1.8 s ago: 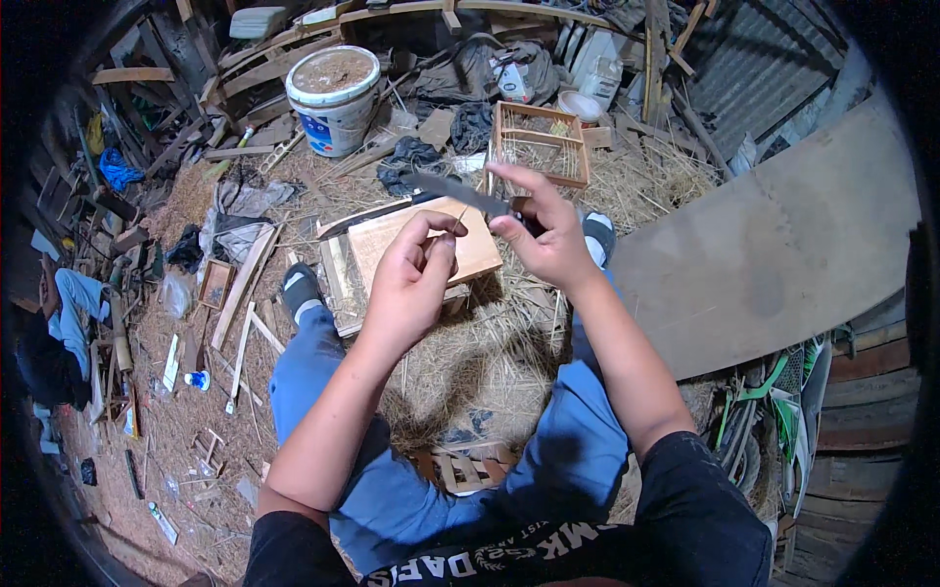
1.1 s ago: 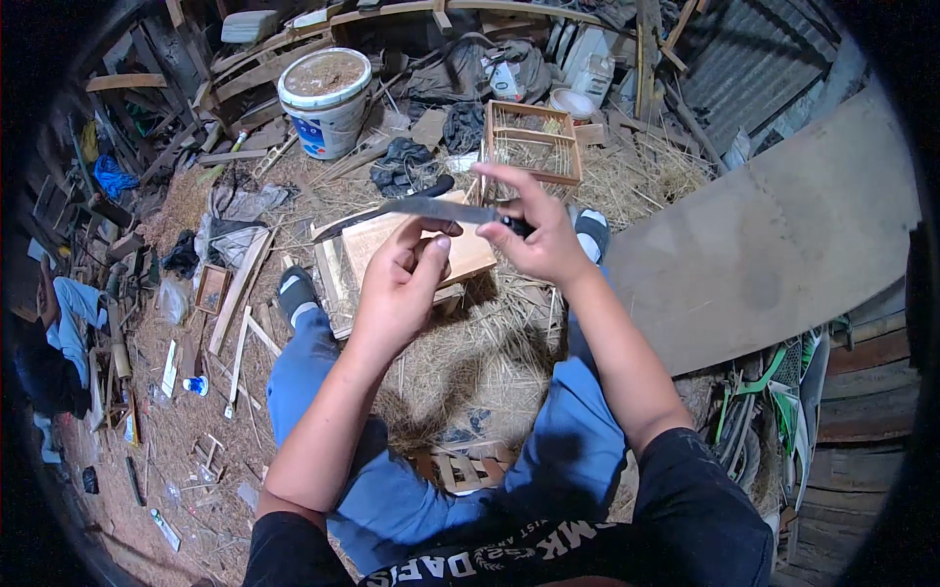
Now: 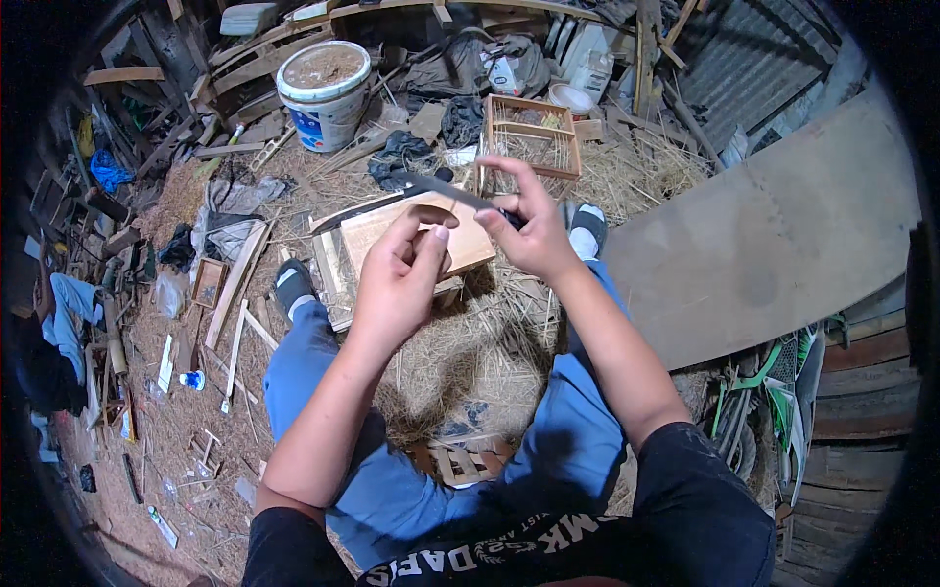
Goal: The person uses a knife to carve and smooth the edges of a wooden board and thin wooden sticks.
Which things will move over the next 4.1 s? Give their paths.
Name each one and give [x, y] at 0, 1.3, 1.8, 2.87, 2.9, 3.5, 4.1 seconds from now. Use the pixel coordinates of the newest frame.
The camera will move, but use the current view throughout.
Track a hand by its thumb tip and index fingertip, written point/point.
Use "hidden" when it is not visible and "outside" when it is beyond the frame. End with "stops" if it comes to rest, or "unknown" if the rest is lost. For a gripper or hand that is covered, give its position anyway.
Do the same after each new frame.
small black-handled knife: [464, 197] [485, 156] [477, 175] [471, 66] [474, 65] [440, 79] [442, 109]
thin wooden stick: [449, 211] [381, 210] [339, 184] [360, 107] [363, 104] [420, 127] [403, 201]
left hand: [442, 230]/[450, 227] [327, 175]/[333, 165] [271, 184]/[273, 175] [262, 116]/[258, 118] [264, 115]/[257, 118] [400, 144]/[405, 140] [392, 204]/[399, 207]
right hand: [479, 213]/[488, 163] [491, 176]/[486, 189] [463, 204]/[469, 205] [470, 99]/[475, 107] [472, 97]/[475, 104] [441, 109]/[447, 115] [437, 151]/[437, 153]

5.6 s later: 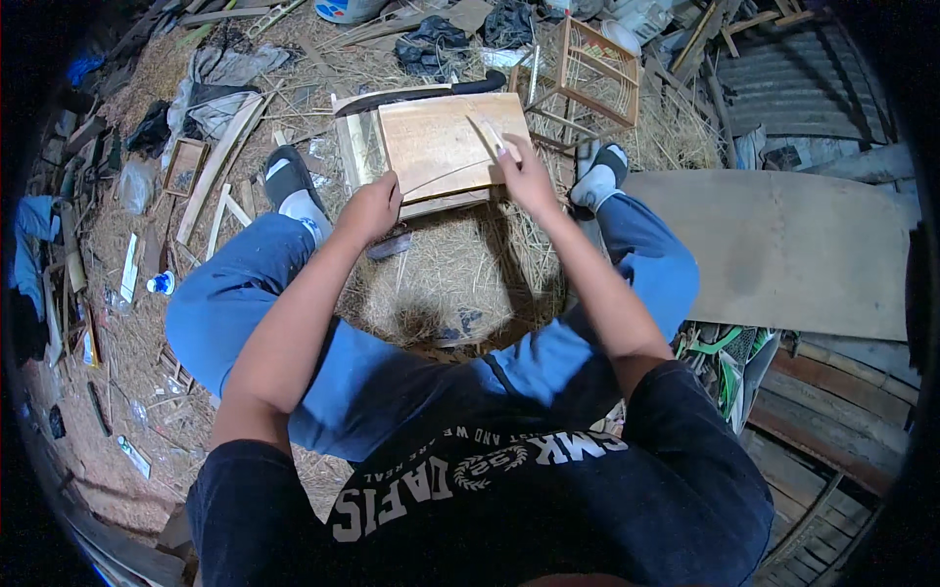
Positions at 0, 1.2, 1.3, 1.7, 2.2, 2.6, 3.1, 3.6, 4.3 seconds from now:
small black-handled knife: [492, 141] [482, 174] [461, 185] [521, 168] [461, 183] [467, 180] [477, 177] [462, 185] [518, 172]
right hand: [502, 157]/[504, 145] [491, 201]/[488, 179] [484, 204]/[479, 184] [521, 193]/[523, 174] [469, 211]/[463, 192] [481, 208]/[477, 187] [477, 205]/[472, 189] [484, 207]/[481, 189] [522, 195]/[523, 178]

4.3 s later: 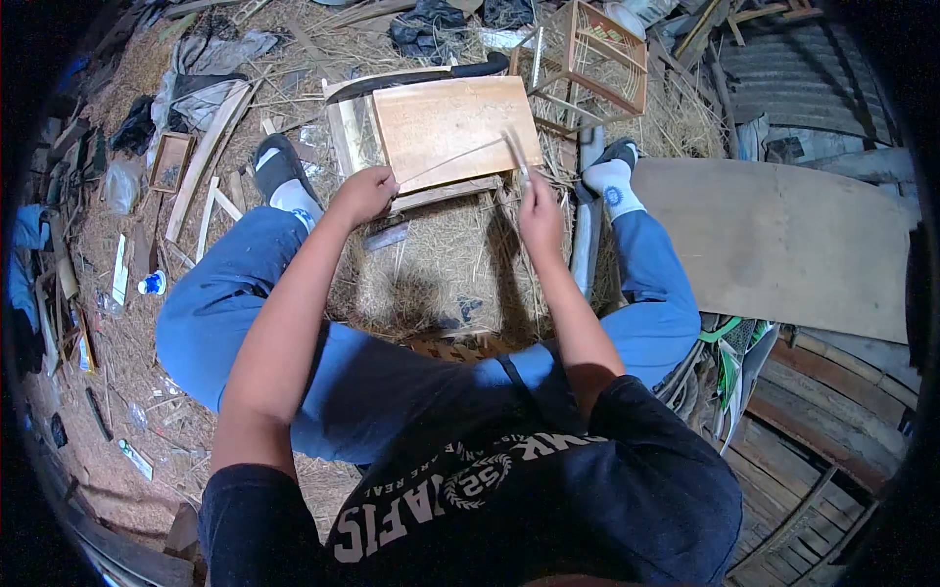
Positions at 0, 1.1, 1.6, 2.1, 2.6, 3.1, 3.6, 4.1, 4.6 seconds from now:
small black-handled knife: [520, 160] [494, 156] [444, 180] [458, 175] [453, 178] [461, 169] [456, 173] [458, 176] [461, 169]
right hand: [525, 184]/[526, 166] [496, 181]/[498, 163] [473, 200]/[469, 183] [489, 195]/[486, 178] [468, 205]/[465, 183] [477, 193]/[474, 175] [487, 192]/[482, 176] [493, 189]/[488, 174] [491, 185]/[486, 171]

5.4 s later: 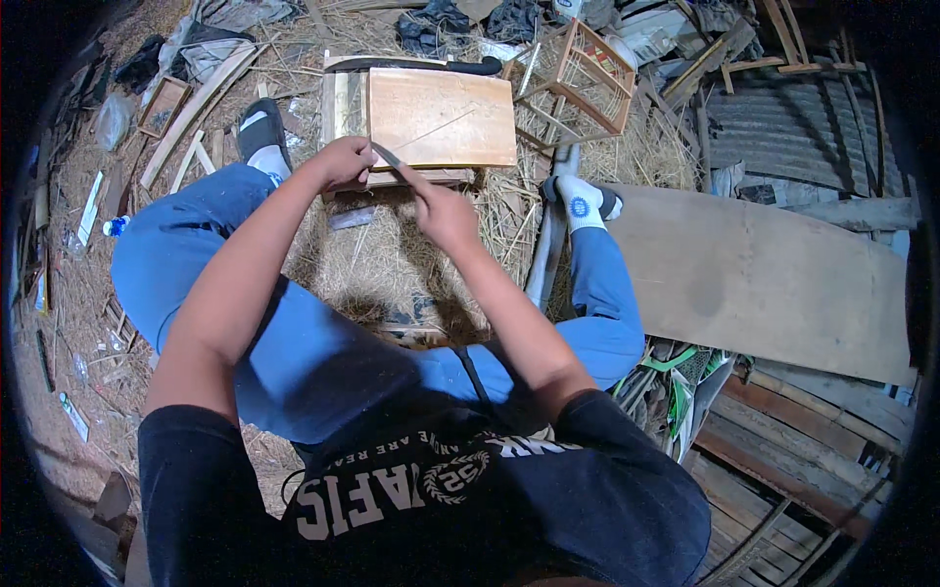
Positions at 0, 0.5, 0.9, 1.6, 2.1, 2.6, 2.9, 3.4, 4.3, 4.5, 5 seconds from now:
small black-handled knife: [398, 166] [427, 152] [484, 127] [719, 160] [730, 156] [730, 151] [730, 151] [728, 154] [723, 151] [718, 141] [700, 123]
thin wooden stick: [423, 135] [424, 134] [420, 133] [637, 112] [672, 122] [663, 100] [661, 97] [658, 100] [650, 101] [642, 99] [639, 106]
left hand: [378, 157]/[368, 166] [380, 155]/[366, 166] [374, 154]/[362, 161] [536, 103]/[521, 102] [590, 90]/[578, 81] [577, 63]/[563, 54] [566, 56]/[555, 48] [562, 61]/[547, 53] [562, 64]/[545, 53] [584, 79]/[567, 66] [622, 105]/[607, 113]
right hand: [426, 190]/[414, 163] [463, 167]/[457, 146] [497, 146]/[496, 130] [695, 149]/[679, 139] [704, 141]/[695, 132] [709, 138]/[702, 124] [709, 137]/[703, 124] [706, 137]/[699, 127] [705, 138]/[700, 128] [695, 127]/[687, 116] [674, 113]/[659, 100]

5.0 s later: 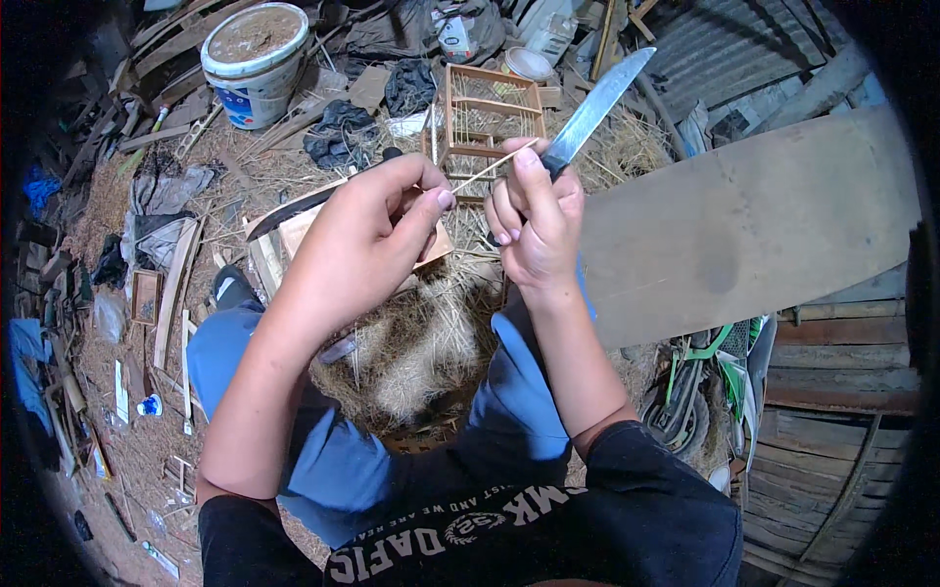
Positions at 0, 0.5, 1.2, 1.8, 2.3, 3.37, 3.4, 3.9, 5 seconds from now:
small black-handled knife: [570, 139] [538, 170] [562, 128] [457, 183] [543, 177] [486, 165] [473, 160] [471, 162] [466, 155]
thin wooden stick: [477, 176] [470, 163] [450, 154] [451, 160] [429, 163] [462, 197] [463, 195] [445, 179] [432, 176]
left hand: [449, 196]/[442, 213] [446, 189]/[443, 203] [425, 182]/[429, 201] [425, 192]/[429, 211] [413, 180]/[416, 205] [462, 202]/[468, 218] [459, 202]/[467, 216] [432, 211]/[445, 207] [426, 190]/[429, 201]
right hand: [528, 151]/[507, 145] [508, 180]/[515, 169] [543, 157]/[559, 166] [479, 188]/[505, 190] [514, 168]/[520, 169] [508, 189]/[495, 195] [497, 195]/[491, 199] [485, 191]/[498, 192] [480, 188]/[486, 191]

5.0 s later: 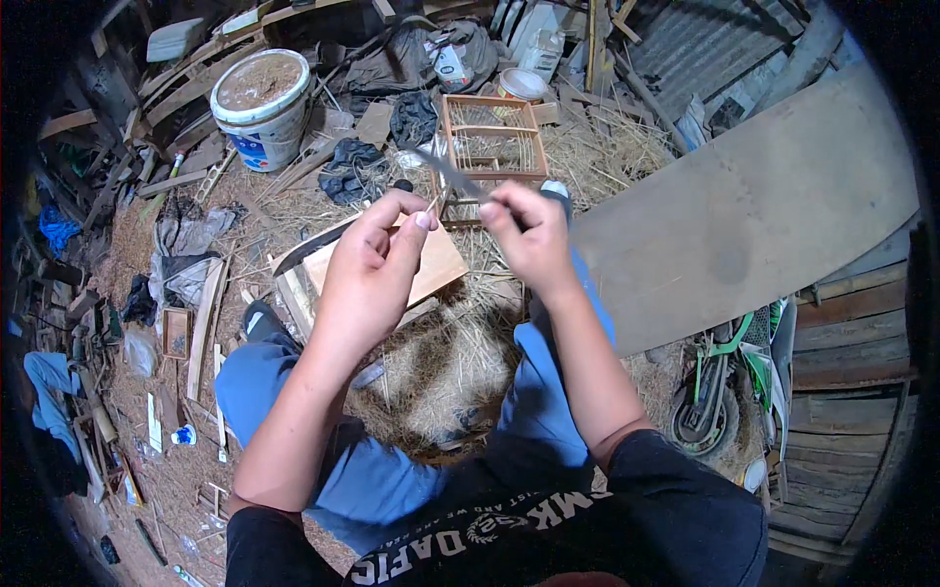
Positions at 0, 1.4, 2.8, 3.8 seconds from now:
small black-handled knife: [464, 182] [451, 184] [452, 202] [427, 251]
thin wooden stick: [433, 204] [317, 219] [352, 210] [385, 298]
left hand: [430, 216]/[433, 226] [236, 185]/[248, 177] [279, 192]/[279, 187] [335, 317]/[326, 318]
right hand: [479, 210]/[487, 212] [446, 227]/[447, 237] [441, 233]/[448, 231] [439, 273]/[446, 272]

